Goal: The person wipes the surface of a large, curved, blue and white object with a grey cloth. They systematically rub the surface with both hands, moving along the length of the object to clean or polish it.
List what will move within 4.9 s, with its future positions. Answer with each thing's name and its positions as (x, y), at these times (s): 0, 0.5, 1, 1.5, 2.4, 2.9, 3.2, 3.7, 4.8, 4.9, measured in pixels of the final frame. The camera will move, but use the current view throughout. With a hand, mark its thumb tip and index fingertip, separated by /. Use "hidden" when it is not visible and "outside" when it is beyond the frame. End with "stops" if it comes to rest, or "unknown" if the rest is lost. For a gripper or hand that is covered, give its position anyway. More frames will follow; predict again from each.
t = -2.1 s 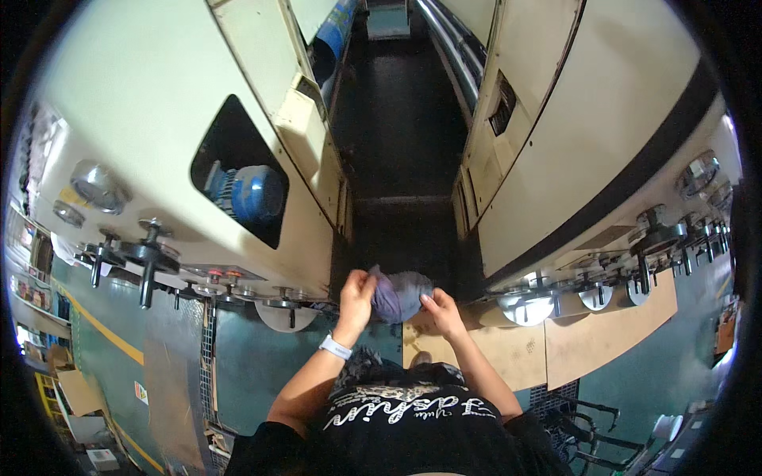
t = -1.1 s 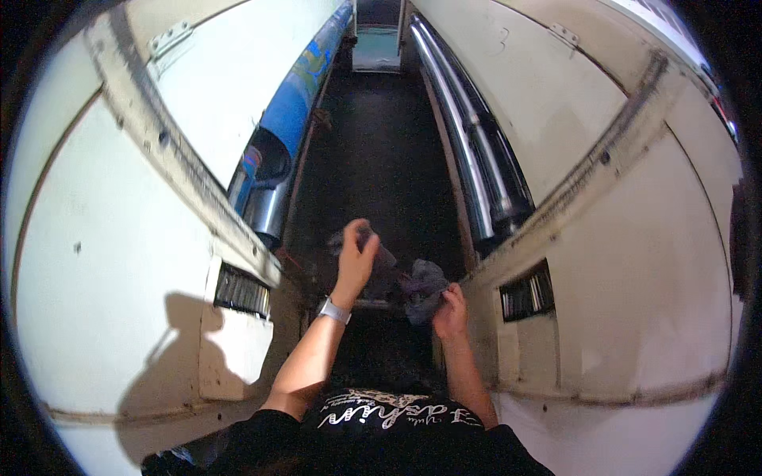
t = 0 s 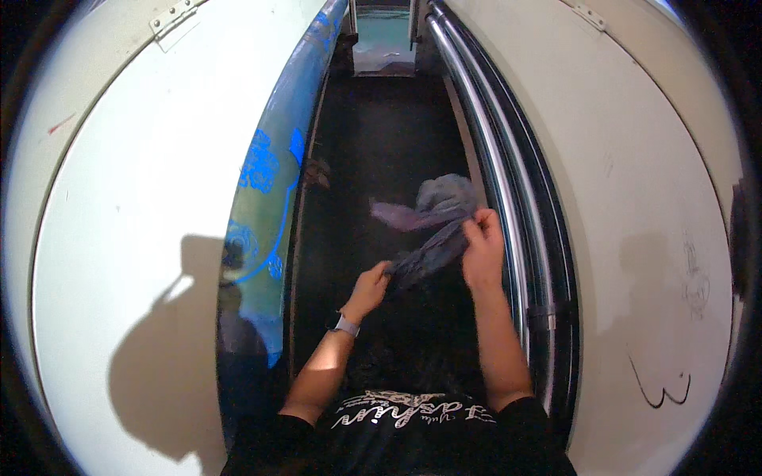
grey-purple cloth: (435, 226) (386, 216) (384, 236) (382, 237) (364, 332) (337, 319) (329, 335) (344, 268) (398, 269) (397, 269)
left hand: (386, 275)/(393, 264) (364, 213)/(358, 221) (363, 181)/(372, 174) (342, 256)/(330, 271) (343, 309)/(360, 313) (327, 318)/(316, 326) (313, 335)/(315, 330) (332, 287)/(333, 278) (413, 288)/(399, 290) (411, 288)/(398, 290)
right hand: (463, 223)/(469, 218) (408, 203)/(408, 200) (379, 234)/(369, 245) (381, 230)/(376, 235) (371, 328)/(373, 337) (335, 305)/(343, 308) (311, 318)/(315, 329) (318, 270)/(336, 277) outside outside

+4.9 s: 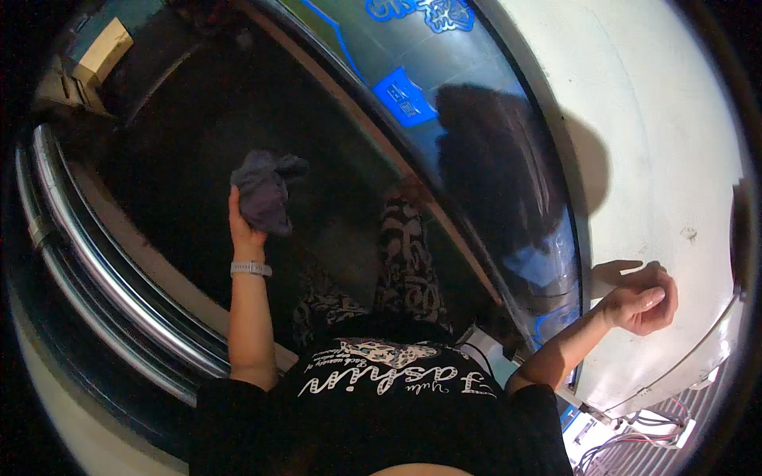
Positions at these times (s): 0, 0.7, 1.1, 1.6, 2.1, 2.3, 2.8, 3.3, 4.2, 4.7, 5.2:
grey-purple cloth: (265, 189) (317, 167) (327, 184) (346, 200) (349, 200) (351, 199) (310, 202) (359, 188) (355, 192) (284, 52) (293, 63)
left hand: (234, 185)/(249, 176) (279, 159)/(297, 145) (324, 201)/(305, 160) (297, 190)/(284, 169) (246, 184)/(229, 171) (317, 223)/(305, 175) (263, 199)/(278, 178) (291, 195)/(298, 177) (351, 215)/(347, 185) (319, 64)/(267, 53) (334, 90)/(297, 65)
right hand: (659, 292)/(670, 284) (557, 267)/(566, 244) (369, 199)/(373, 184) (406, 173)/(406, 170) (415, 172)/(407, 166) (404, 165)/(395, 163) (359, 201)/(370, 166) (374, 195)/(381, 168) (376, 173)/(380, 163) (418, 267)/(420, 256) (407, 273)/(407, 264)

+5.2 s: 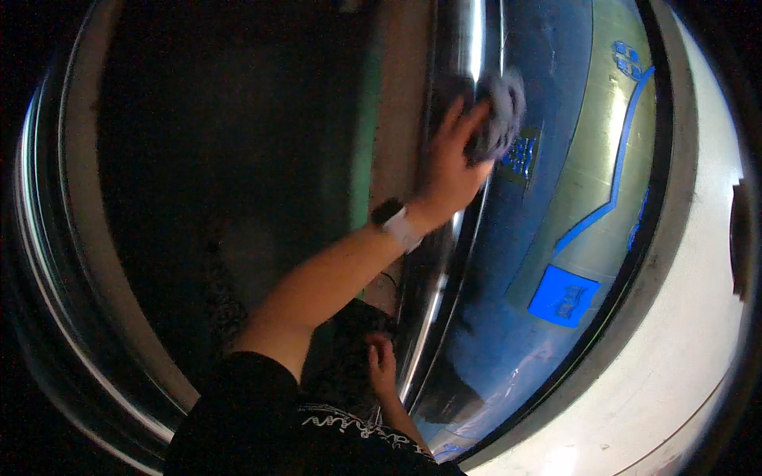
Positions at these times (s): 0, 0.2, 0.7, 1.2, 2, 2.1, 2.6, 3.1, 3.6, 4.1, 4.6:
grey-purple cloth: (488, 117) (495, 187) (484, 239) (481, 196) (478, 215) (502, 113) (511, 114) (543, 123) (375, 313) (348, 378) (296, 351)
left hand: (489, 178)/(498, 129) (481, 225)/(502, 187) (473, 262)/(498, 234) (473, 230)/(480, 182) (468, 237)/(489, 197) (492, 179)/(514, 132) (492, 185)/(516, 133) (502, 186)/(555, 148) (364, 336)/(382, 299) (372, 380)/(386, 367) (335, 358)/(350, 362)
right hand: (369, 348)/(371, 339) (357, 352)/(356, 344) (345, 349)/(343, 341) (334, 352)/(331, 344) (325, 353)/(321, 345) (328, 351)/(324, 343) (322, 355)/(319, 345) (316, 370)/(313, 358) (328, 332)/(326, 320) (357, 374)/(376, 347) (288, 354)/(311, 362)

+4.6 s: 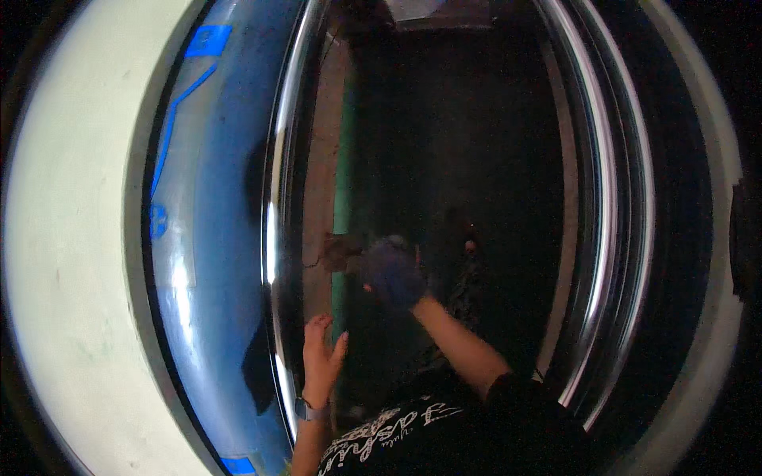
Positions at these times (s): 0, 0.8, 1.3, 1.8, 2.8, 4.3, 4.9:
grey-purple cloth: (393, 274) (194, 161) (192, 161) (194, 247) (188, 196) (210, 244) (212, 337)
left hand: (343, 341)/(328, 323) (350, 390)/(343, 378) (341, 397)/(333, 384) (348, 387)/(340, 374) (361, 399)/(354, 387) (365, 403)/(359, 395) (348, 406)/(348, 399)
right hand: (405, 256)/(378, 251) (192, 204)/(193, 161) (188, 183)/(187, 150) (200, 263)/(175, 234) (196, 215)/(169, 182) (216, 250)/(193, 217) (232, 341)/(190, 335)

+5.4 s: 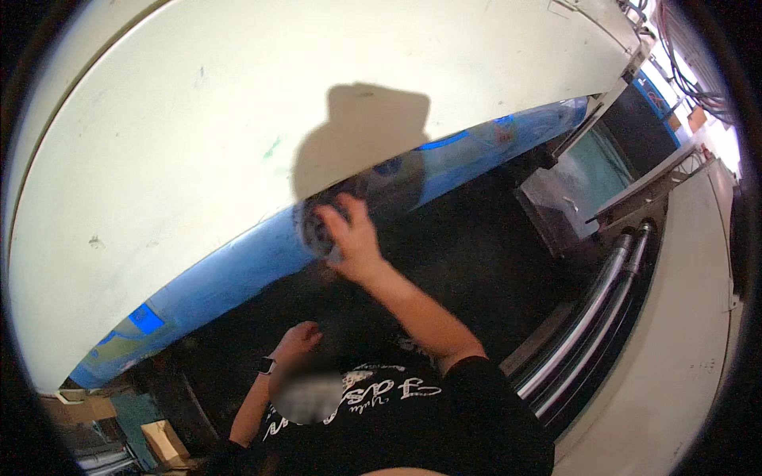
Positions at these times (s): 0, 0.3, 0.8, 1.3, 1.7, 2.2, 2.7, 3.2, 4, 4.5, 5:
grey-purple cloth: (330, 219) (502, 147) (501, 146) (508, 140) (402, 184) (466, 150) (459, 161) (383, 198) (262, 345) (151, 382) (180, 301)
left hand: (318, 335)/(315, 329) (309, 346)/(305, 338) (308, 341)/(305, 334) (305, 339)/(302, 333) (314, 320)/(310, 312) (316, 340)/(312, 334) (336, 340)/(333, 333) (333, 334)/(329, 328) (236, 356)/(238, 321) (155, 378)/(145, 376) (205, 296)/(184, 292)
right hand: (341, 231)/(337, 201) (476, 158)/(498, 146) (478, 152)/(502, 137) (488, 151)/(505, 133) (405, 184)/(415, 160) (466, 162)/(480, 132) (454, 178)/(469, 142) (375, 210)/(396, 171) (257, 331)/(245, 318) (262, 343)/(250, 333) (309, 345)/(303, 341)

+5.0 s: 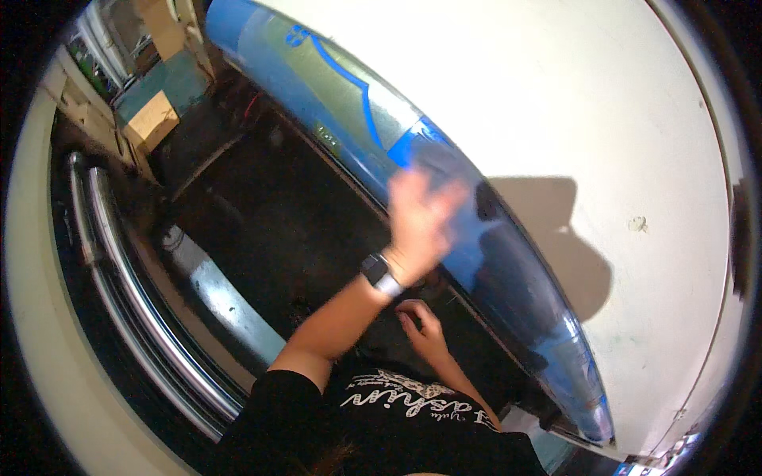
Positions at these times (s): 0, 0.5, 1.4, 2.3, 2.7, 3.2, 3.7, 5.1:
grey-purple cloth: (438, 178) (447, 189) (335, 114) (354, 125) (355, 117) (365, 104) (297, 73) (296, 62)
left hand: (452, 211)/(463, 192) (450, 216)/(462, 198) (382, 150)/(374, 128) (373, 152)/(362, 126) (386, 124)/(374, 116) (372, 119)/(370, 103) (340, 85)/(336, 68) (303, 81)/(299, 51)
right hand: (401, 318)/(402, 309) (405, 329)/(405, 323) (414, 326)/(414, 320) (413, 326)/(413, 322) (409, 323)/(408, 318) (394, 320)/(394, 316) (398, 323)/(398, 318) (363, 319)/(364, 315)

